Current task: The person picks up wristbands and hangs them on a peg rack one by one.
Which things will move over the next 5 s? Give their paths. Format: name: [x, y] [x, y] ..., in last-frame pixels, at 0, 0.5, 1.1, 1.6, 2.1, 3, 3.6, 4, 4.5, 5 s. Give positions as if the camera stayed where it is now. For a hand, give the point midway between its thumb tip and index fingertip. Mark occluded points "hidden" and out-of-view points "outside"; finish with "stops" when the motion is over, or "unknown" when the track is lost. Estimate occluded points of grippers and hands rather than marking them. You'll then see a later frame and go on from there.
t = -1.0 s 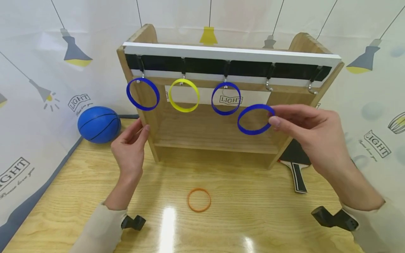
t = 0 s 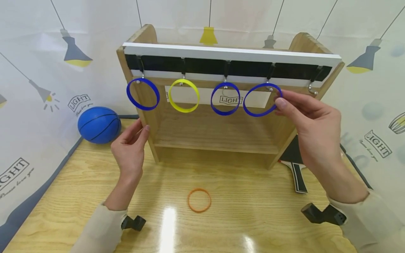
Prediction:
orange wristband: [199, 200] [199, 200] [199, 200] [199, 200] [199, 200] [199, 200] [199, 201] [199, 200] [199, 198] [210, 188]
right hand: [278, 99] [277, 101] [274, 112] [261, 132] [234, 164] [210, 201] [207, 209] [206, 206] [207, 203] [213, 192]

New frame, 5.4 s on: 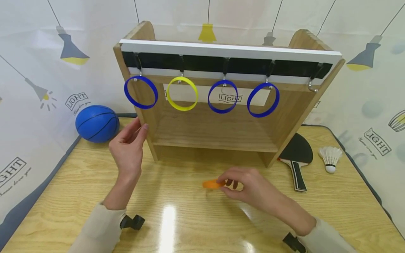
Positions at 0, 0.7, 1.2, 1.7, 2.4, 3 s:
orange wristband: [214, 184] [234, 173] [245, 155] [283, 119] [308, 99] hidden
right hand: [220, 184] [241, 170] [257, 150] [301, 116] [325, 97] unknown

